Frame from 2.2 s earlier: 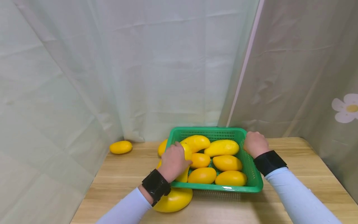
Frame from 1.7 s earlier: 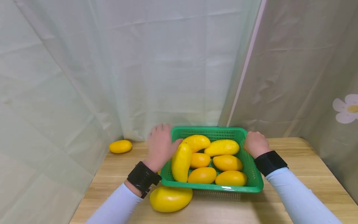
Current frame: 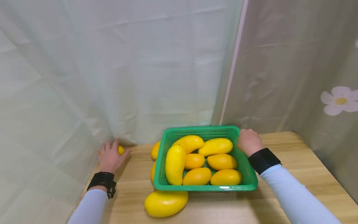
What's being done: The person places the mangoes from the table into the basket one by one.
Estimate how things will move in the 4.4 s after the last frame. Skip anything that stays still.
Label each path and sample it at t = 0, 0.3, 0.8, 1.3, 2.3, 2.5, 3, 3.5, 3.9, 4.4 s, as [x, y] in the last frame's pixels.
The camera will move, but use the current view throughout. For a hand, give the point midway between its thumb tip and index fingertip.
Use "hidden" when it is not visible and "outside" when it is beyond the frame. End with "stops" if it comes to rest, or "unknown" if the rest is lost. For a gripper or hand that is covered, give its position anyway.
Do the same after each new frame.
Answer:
small orange-yellow mango: [114, 151] [114, 151] [114, 151] [114, 153] [113, 155] [114, 155] [122, 150] [132, 140] [146, 133] [167, 127]
left hand: [117, 146] [116, 148] [113, 151] [108, 154] [107, 158] [109, 158] [116, 150] [127, 139] [141, 132] [161, 126]

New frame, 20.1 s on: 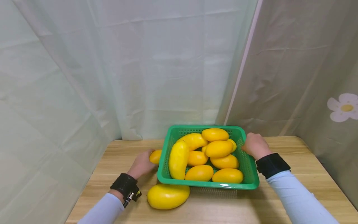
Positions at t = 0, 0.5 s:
small orange-yellow mango: [157, 157] [151, 139]
left hand: [150, 157] [144, 140]

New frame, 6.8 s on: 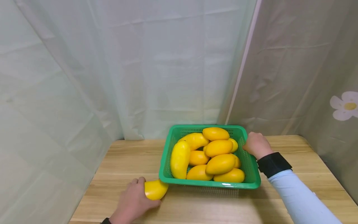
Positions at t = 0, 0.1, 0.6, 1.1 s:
large plump yellow mango: [150, 190] [146, 189] [131, 163] [143, 148]
left hand: [147, 194] [142, 192] [127, 165] [138, 152]

